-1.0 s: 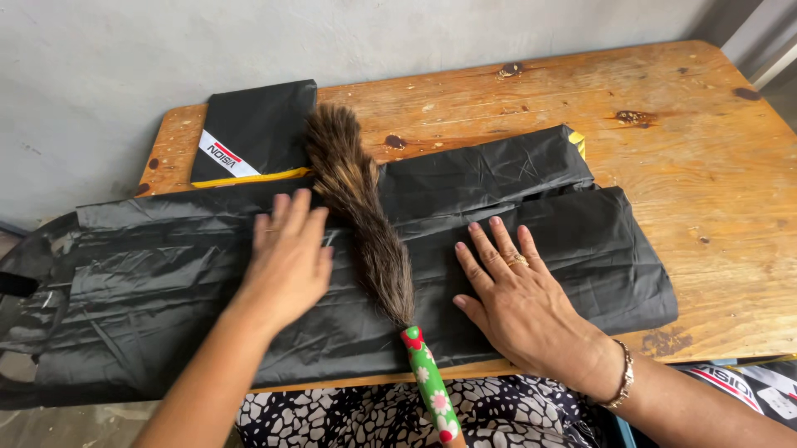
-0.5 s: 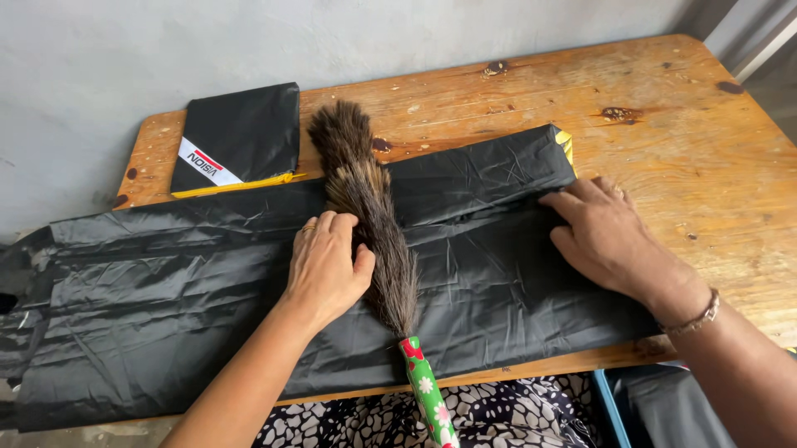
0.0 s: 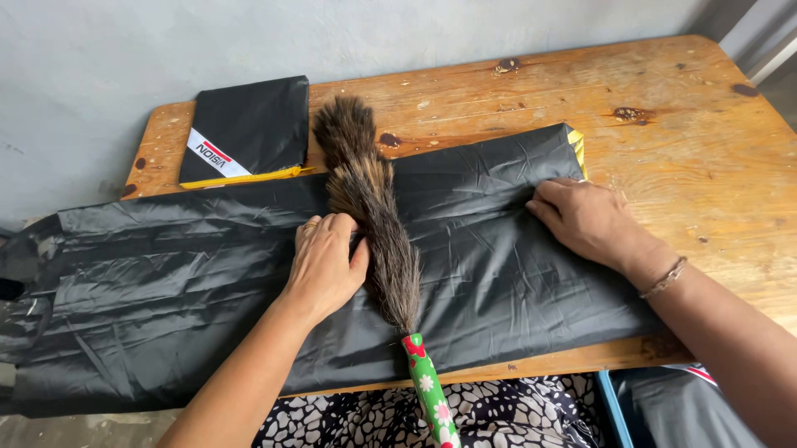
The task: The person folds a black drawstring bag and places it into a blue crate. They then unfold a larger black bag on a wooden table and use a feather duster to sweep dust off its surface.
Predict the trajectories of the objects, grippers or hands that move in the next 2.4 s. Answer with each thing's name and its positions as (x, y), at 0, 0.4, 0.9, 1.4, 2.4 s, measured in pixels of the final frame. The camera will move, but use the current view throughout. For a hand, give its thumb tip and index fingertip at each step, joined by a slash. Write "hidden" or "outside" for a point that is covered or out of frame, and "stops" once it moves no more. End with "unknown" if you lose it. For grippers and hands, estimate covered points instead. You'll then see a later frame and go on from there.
left hand: (370, 250)/(360, 240) (363, 243)/(356, 244) (339, 251)/(348, 246) (338, 252)/(350, 230) (424, 211)/(439, 206)
right hand: (534, 213)/(547, 216) (521, 210)/(550, 197) (496, 308)/(508, 232) (522, 276)/(537, 222) (583, 248)/(611, 234)

